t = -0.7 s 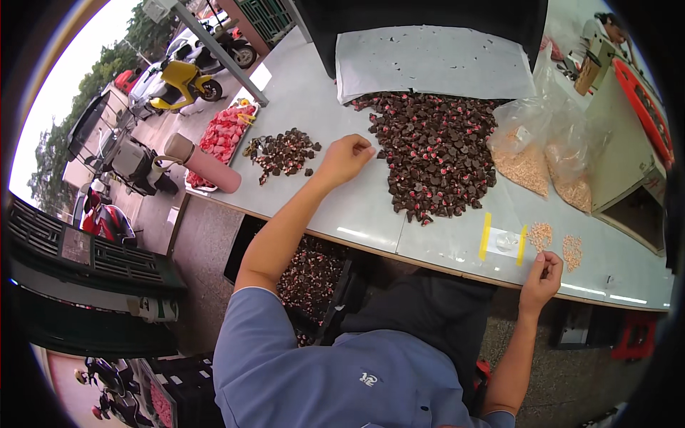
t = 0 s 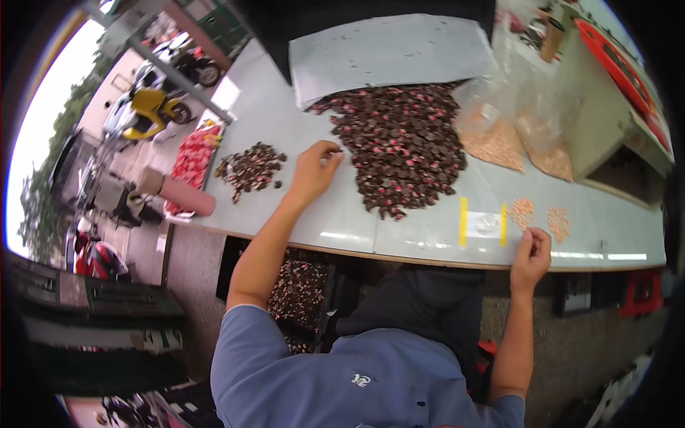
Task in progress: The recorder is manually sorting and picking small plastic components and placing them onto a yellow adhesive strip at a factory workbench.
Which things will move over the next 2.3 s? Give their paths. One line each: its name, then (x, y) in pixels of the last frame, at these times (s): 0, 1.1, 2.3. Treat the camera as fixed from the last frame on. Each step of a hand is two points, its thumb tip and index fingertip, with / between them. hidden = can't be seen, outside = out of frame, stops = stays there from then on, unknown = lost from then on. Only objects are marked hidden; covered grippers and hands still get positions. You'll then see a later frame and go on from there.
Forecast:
small dark plastic component: (336, 152) (454, 248) (454, 247)
left hand: (340, 155)/(337, 148) (451, 251)/(457, 247) (450, 250)/(456, 247)
right hand: (528, 232)/(528, 230) (517, 224)/(518, 221) (536, 222)/(526, 204)

